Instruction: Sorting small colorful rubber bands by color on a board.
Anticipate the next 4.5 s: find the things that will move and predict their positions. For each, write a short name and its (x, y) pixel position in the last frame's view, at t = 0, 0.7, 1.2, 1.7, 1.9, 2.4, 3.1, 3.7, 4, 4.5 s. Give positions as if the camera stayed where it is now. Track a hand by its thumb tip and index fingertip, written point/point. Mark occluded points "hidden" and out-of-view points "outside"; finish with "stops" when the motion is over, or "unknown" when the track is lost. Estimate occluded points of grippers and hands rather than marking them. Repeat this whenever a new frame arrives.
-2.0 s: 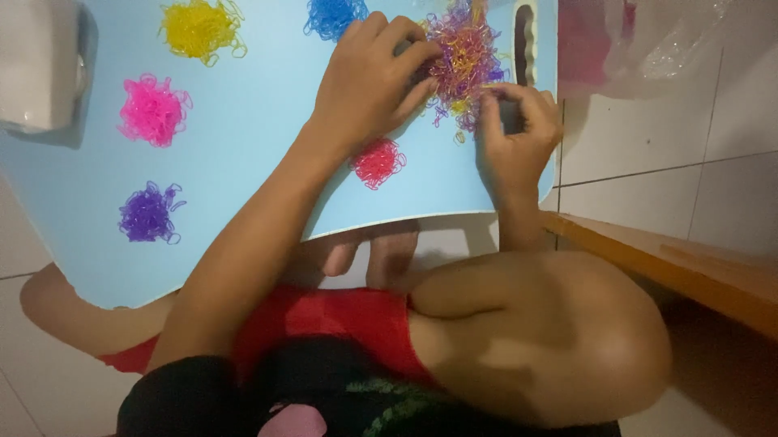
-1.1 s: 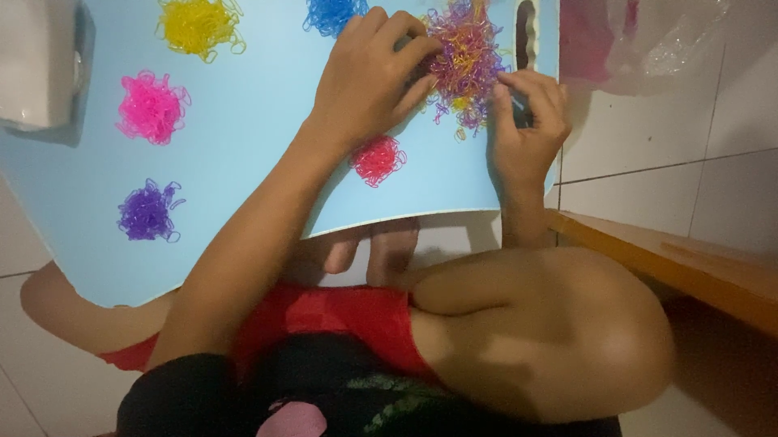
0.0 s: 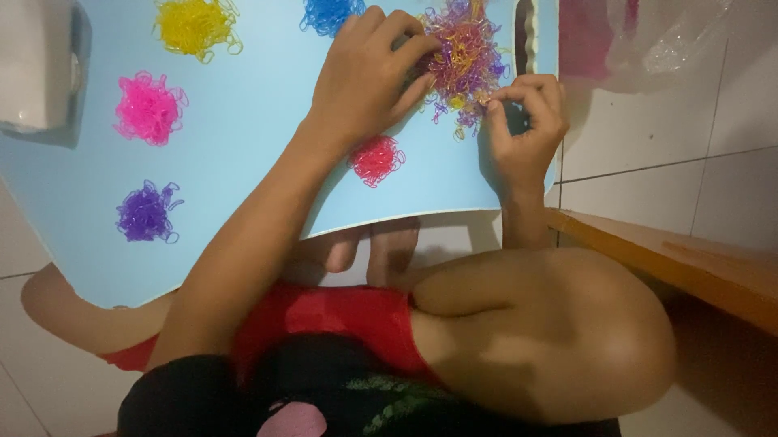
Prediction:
left hand: (428, 70)/(433, 42) (442, 81)/(446, 70) (463, 87)/(458, 80) (444, 80)/(446, 73) (441, 82)/(447, 73) (438, 84)/(449, 79) (439, 83)/(446, 77) (449, 114)/(447, 108) (445, 108)/(447, 104) (446, 108)/(443, 101)
right hand: (493, 105)/(491, 103) (486, 96)/(486, 94) (479, 94)/(481, 92) (477, 107)/(483, 90) (458, 124)/(459, 114) (461, 117)/(460, 110) (455, 120)/(458, 115) (454, 109)/(462, 108) (457, 115)/(465, 101) (458, 113)/(468, 101)

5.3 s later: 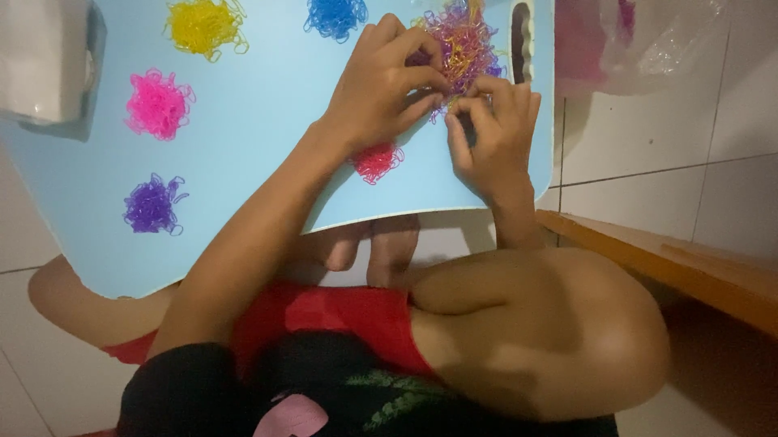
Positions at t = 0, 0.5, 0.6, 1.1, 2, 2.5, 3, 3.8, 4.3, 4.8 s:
left hand: (437, 91)/(439, 89) (441, 107)/(440, 104) (442, 115)/(440, 108) (366, 58)/(363, 67) (154, 90)/(153, 70) (387, 84)/(392, 79) (401, 83)/(400, 76) (404, 94)/(403, 86) (209, 7)/outside (294, 23)/(300, 6)
right hand: (451, 114)/(456, 115) (453, 115)/(455, 116) (453, 114)/(455, 114) (483, 105)/(491, 87) (467, 103)/(465, 99) (448, 106)/(450, 102) (422, 112)/(422, 107) (421, 100)/(427, 99) (418, 107)/(425, 94) (420, 107)/(422, 98)

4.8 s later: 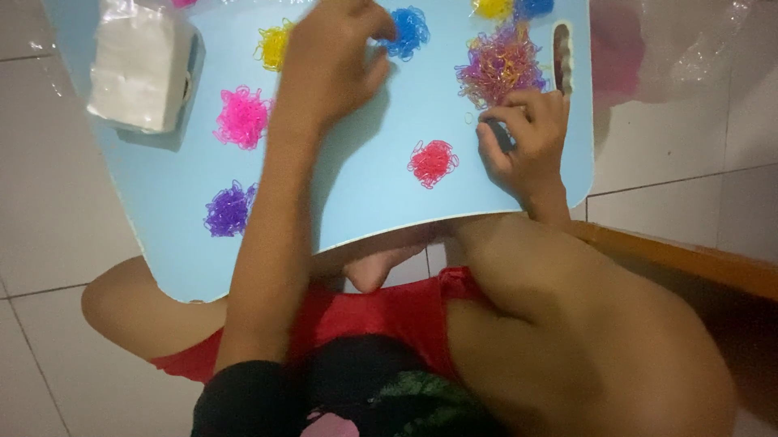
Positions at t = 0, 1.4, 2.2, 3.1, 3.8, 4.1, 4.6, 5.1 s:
left hand: (377, 55)/(387, 40) (448, 76)/(451, 78) (445, 76)/(453, 77) (451, 70)/(461, 50) (458, 68)/(453, 67) (402, 12)/(402, 12) (394, 9)/(394, 4) (382, 26)/(385, 10)
right hand: (480, 126)/(485, 117) (514, 49)/(517, 32) (516, 42)/(517, 34) (495, 51)/(497, 45) (463, 66)/(467, 69) (492, 46)/(496, 38) (497, 47)/(503, 41) (495, 49)/(500, 46)

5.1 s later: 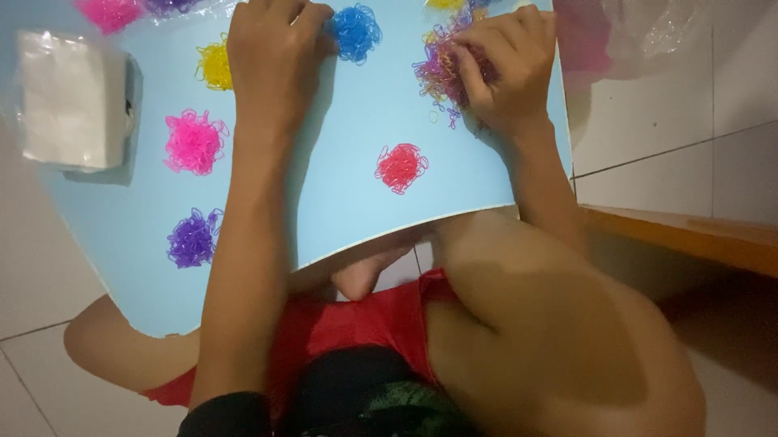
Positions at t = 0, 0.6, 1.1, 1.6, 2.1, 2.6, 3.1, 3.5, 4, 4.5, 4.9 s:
left hand: (329, 30)/(328, 14) (329, 6)/outside (338, 12)/(326, 13) (341, 14)/(331, 1) (369, 52)/(374, 32) (388, 57)/(391, 58) (398, 66)/(399, 66) (402, 75)/(407, 73) (402, 74)/(401, 78) stops
right hand: (452, 44)/(456, 42) (465, 102)/(471, 96) (460, 125)/(467, 124) (469, 132)/(475, 134) (406, 188)/(396, 154) (391, 183)/(382, 181) (466, 123)/(462, 111) (443, 125)/(437, 116) (443, 131)/(439, 117) (447, 120)/(452, 121) (474, 80)/(475, 76)

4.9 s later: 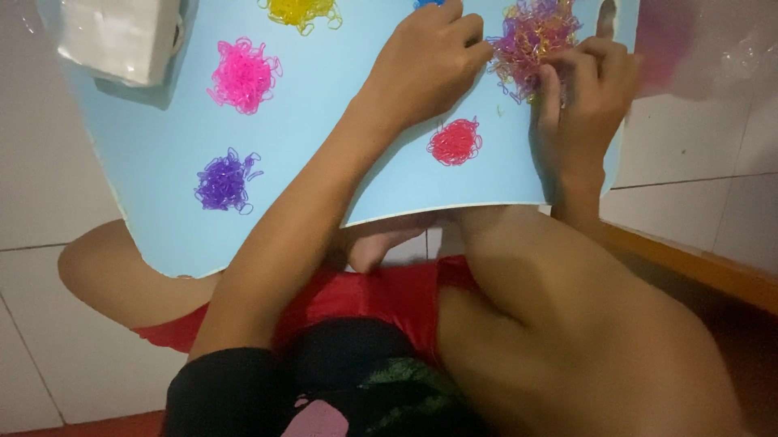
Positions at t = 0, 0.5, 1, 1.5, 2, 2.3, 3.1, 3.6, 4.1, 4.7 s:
left hand: (475, 47)/(470, 53) (476, 45)/(474, 53) (495, 81)/(491, 74) (354, 12)/(350, 10) (215, 176)/(210, 176) (214, 183)/(211, 183) (461, 95)/(470, 65) (482, 36)/(485, 19) stops
right hand: (546, 67)/(551, 61) (504, 88)/(510, 88) (503, 85)/(510, 87) (478, 117)/(485, 116) (539, 59)/(544, 57) (549, 39)/(557, 39) (567, 81)/(571, 64) (561, 95)/(570, 75) (559, 84)/(565, 78) (567, 86)/(572, 82)

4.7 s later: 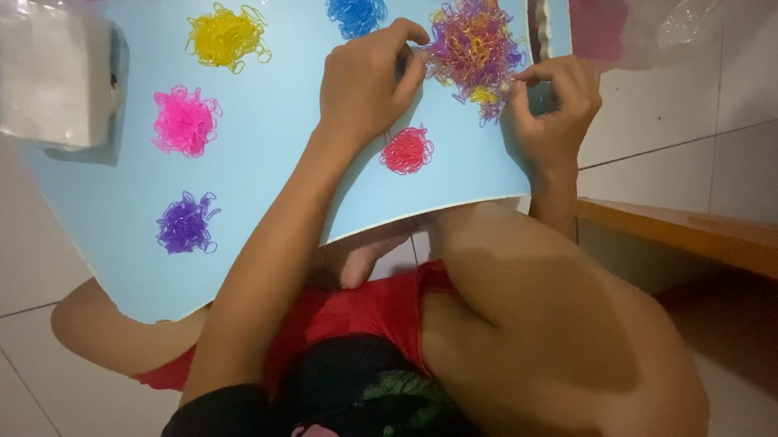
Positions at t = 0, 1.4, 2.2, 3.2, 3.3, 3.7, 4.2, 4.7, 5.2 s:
right hand: (515, 84)/(519, 80) (505, 77)/(507, 76) (488, 84)/(500, 73) (498, 57)/(505, 43) (500, 56)/(508, 42) (496, 57)/(504, 42) (451, 72)/(464, 43) (474, 59)/(476, 57) (478, 52)/(479, 53)

